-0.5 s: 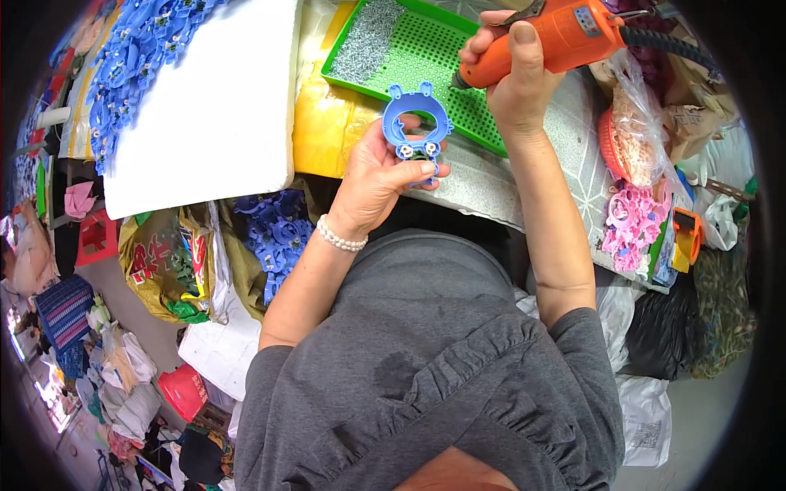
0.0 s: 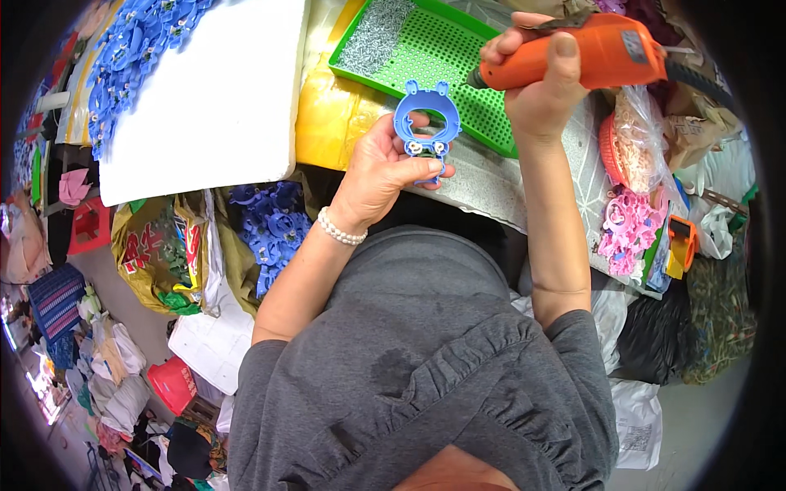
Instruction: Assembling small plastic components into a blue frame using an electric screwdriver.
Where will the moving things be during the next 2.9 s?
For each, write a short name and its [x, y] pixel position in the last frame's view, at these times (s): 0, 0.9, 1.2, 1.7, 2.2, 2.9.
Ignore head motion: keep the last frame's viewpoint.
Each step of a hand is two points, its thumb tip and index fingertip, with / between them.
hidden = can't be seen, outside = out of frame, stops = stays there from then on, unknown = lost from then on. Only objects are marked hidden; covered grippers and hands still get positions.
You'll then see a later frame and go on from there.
blue plastic ring frame: [426, 135] [431, 146] [431, 149] [425, 149] [394, 143] [391, 158]
orange electric screwdriver: [580, 56] [577, 201] [568, 191] [547, 242] [605, 82] [602, 40]
left hand: [440, 162]/[427, 124] [448, 175]/[425, 133] [451, 179]/[428, 137] [450, 171]/[421, 147] [390, 164]/[389, 116] [347, 177]/[414, 137]
right hand: [567, 40]/[520, 19] [656, 286]/[552, 116] [651, 276]/[537, 112] [601, 311]/[503, 168] [592, 72]/[552, 28] [560, 29]/[575, 24]

